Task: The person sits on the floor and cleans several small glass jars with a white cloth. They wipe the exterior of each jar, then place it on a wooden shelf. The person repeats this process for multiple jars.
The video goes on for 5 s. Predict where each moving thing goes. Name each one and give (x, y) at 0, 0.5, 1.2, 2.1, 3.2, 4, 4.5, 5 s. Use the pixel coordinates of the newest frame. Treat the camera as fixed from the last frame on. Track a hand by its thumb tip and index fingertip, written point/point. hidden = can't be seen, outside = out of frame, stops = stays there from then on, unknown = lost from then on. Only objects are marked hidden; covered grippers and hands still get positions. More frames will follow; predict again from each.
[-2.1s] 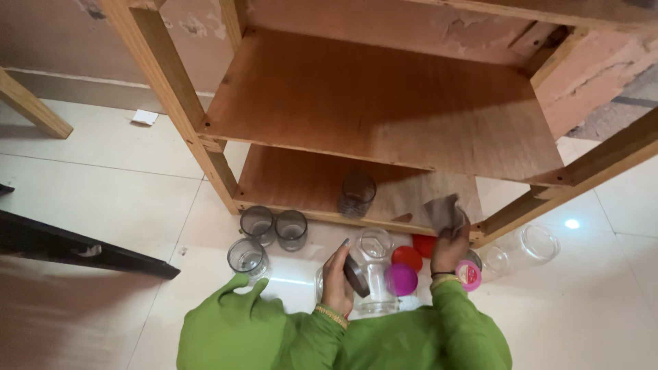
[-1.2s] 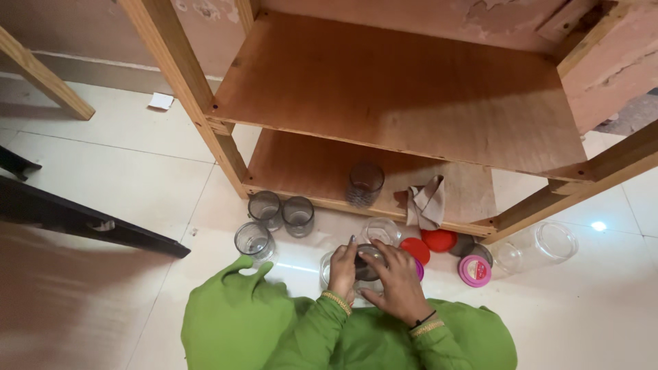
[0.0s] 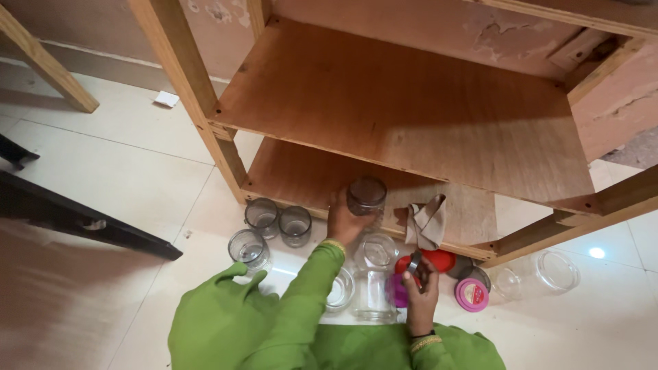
smoky textured glass jar: (366, 202) (358, 243) (360, 264) (363, 272) (370, 282) (380, 284) (380, 329) (379, 305)
dark grey jar lid: (415, 266) (419, 273) (391, 271) (391, 279) (393, 294) (413, 283) (405, 290) (401, 275)
left hand: (376, 214)/(347, 183) (349, 233)/(344, 216) (383, 293)/(377, 244) (383, 308)/(380, 245) (386, 329)/(390, 255) (383, 325)/(382, 250) (364, 336)/(405, 288) (378, 324)/(391, 256)
right hand: (407, 274)/(420, 258) (413, 277)/(423, 263) (375, 294)/(405, 244) (386, 316)/(382, 265) (371, 330)/(386, 269) (386, 288)/(436, 246) (423, 318)/(408, 252) (402, 294)/(412, 258)

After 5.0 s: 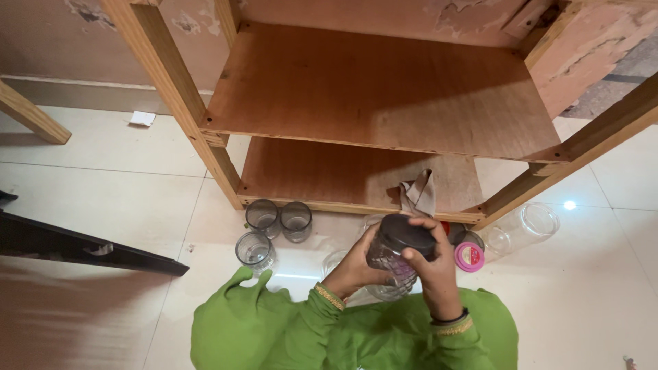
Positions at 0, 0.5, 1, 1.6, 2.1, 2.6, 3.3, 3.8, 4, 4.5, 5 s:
smoky textured glass jar: (393, 264) (392, 277) (397, 276) (391, 260) (387, 252) (390, 252) (381, 243) (394, 244) (414, 231) (523, 123) (523, 103)
dark grey jar lid: (407, 235) (405, 239) (410, 241) (406, 245) (403, 251) (400, 241) (402, 229) (411, 226) (432, 213) (559, 99) (546, 77)
left hand: (395, 281)/(393, 224) (376, 264)/(401, 241) (391, 279)/(401, 240) (403, 289)/(394, 229) (394, 268)/(388, 219) (400, 266)/(379, 216) (388, 267)/(377, 213) (402, 265)/(382, 212) (423, 255)/(394, 197) (500, 155)/(477, 122) (438, 183)/(455, 133)
right hand: (411, 250)/(413, 220) (429, 251)/(403, 220) (419, 256)/(413, 227) (396, 271)/(409, 230) (381, 278)/(415, 222) (374, 267)/(418, 222) (374, 271)/(394, 238) (385, 271)/(409, 233) (404, 258)/(428, 217) (506, 148)/(544, 115) (503, 124)/(539, 104)

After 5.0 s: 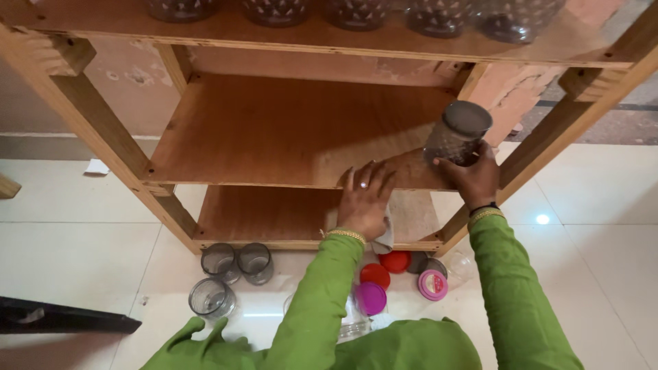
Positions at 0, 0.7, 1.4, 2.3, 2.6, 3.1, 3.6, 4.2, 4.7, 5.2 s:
white cloth: (383, 236) (383, 236) (383, 236) (362, 224) (364, 219) (345, 240) (342, 288) (340, 301) (346, 309) (323, 299)
smoky textured glass jar: (255, 263) (255, 263) (255, 263) (248, 260) (255, 261) (300, 261) (329, 303) (323, 299) (323, 309) (317, 303)
left hand: (384, 219)/(393, 171) (383, 206)/(393, 173) (385, 219)/(390, 174) (265, 282)/(259, 271) (263, 270)/(266, 267) (292, 253)/(290, 243) (327, 281)/(327, 285) (311, 271)/(309, 273) (315, 277)/(311, 288) (314, 272)/(305, 289)
right hand: (438, 160)/(467, 141) (439, 159)/(464, 143) (437, 162)/(477, 134) (366, 251)/(365, 236) (360, 247)/(361, 224) (363, 259)/(362, 240) (315, 322)/(347, 273) (313, 329)/(334, 280) (334, 320)/(330, 296) (297, 335)/(331, 272)

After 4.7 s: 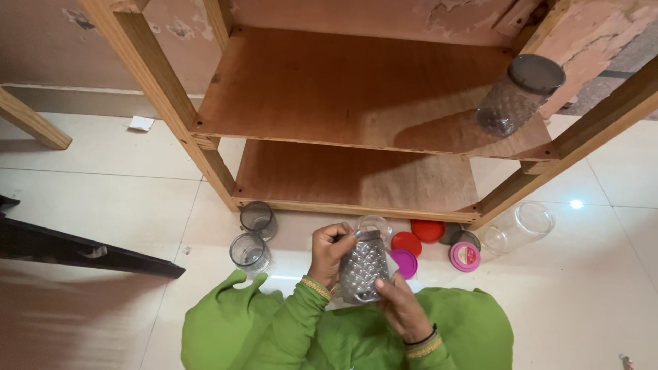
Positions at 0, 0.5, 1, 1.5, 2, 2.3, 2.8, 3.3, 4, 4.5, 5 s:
white cloth: (391, 267) (372, 255) (375, 233) (376, 233) (379, 267) (377, 249) (388, 259) (380, 284) (397, 274) (394, 265) (387, 272)
smoky textured glass jar: (363, 267) (355, 263) (361, 261) (352, 257) (355, 259) (361, 267) (363, 249) (372, 240) (377, 244) stops
left hand: (356, 237)/(351, 247) (354, 232)/(345, 248) (373, 244)/(367, 244) (359, 231)/(349, 240) (340, 223)/(346, 229) (374, 245)/(368, 249) (351, 226)/(348, 214) (395, 263)/(350, 211) (375, 253)/(388, 238) (376, 255)/(387, 238) (379, 262)/(394, 243)
right hand: (373, 279)/(367, 257) (338, 289)/(373, 232) (348, 288)/(389, 236) (348, 296)/(374, 245) (364, 284)/(365, 253) (352, 282)/(381, 235) (370, 269)/(378, 238) (403, 254)/(384, 246) (405, 264)/(393, 252) (377, 270)/(379, 253) (369, 275)/(370, 263)

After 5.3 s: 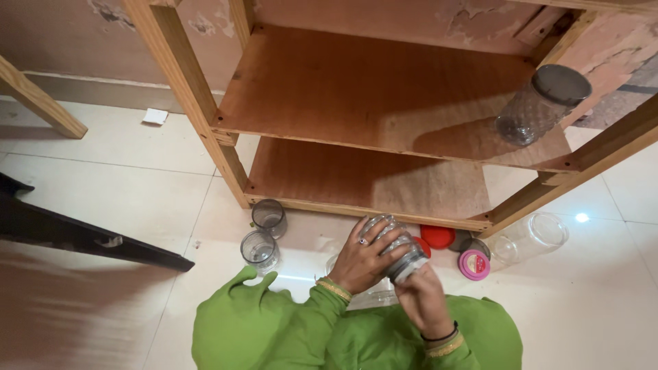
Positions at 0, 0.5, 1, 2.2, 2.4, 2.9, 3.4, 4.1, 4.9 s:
white cloth: (410, 270) (418, 274) (416, 275) (403, 271) (409, 271) (408, 268) (404, 262) (420, 253) (420, 249)
smoky textured glass jar: (394, 249) (397, 247) (397, 250) (395, 257) (399, 256) (398, 254) (373, 241) (393, 258) (392, 251)
left hand: (393, 263)/(410, 247) (394, 263)/(410, 250) (395, 266)/(410, 251) (387, 282)/(416, 261) (398, 269)/(421, 260) (401, 270)/(415, 264) (381, 267)/(379, 219) (386, 246)/(389, 227) (387, 245)/(380, 224)
right hand: (405, 280)/(398, 254) (410, 284)/(405, 258) (419, 279)/(410, 253) (396, 279)/(391, 264) (412, 268)/(405, 252) (409, 269)/(403, 248) (413, 277)/(411, 255) (388, 272)/(414, 236) (380, 274)/(421, 235)

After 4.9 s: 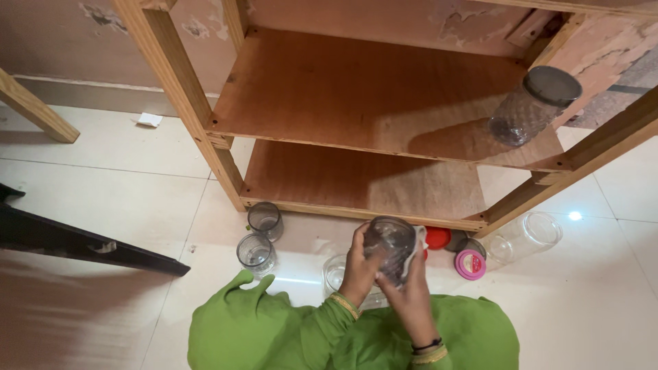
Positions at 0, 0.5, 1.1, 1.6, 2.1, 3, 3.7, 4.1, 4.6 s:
white cloth: (417, 247) (398, 249) (404, 247) (410, 272) (399, 239) (413, 259) (411, 272) (405, 243) (418, 246)
smoky textured glass jar: (390, 250) (375, 256) (378, 254) (392, 248) (375, 243) (385, 252) (375, 244) (376, 239) (384, 246)
left hand: (385, 243)/(377, 223) (359, 229)/(375, 228) (359, 230)/(368, 224) (392, 256)/(382, 222) (374, 235)/(373, 219) (366, 238)/(380, 223) (359, 235)/(373, 223) (367, 231)/(369, 216) (377, 239)/(377, 219)
right hand: (378, 272)/(418, 233) (362, 285)/(400, 232) (367, 278)/(398, 236) (381, 279)/(384, 263) (375, 285)/(388, 268) (379, 271)/(402, 232) (387, 276)/(385, 255) (397, 275)/(399, 254) (396, 271)/(403, 247)

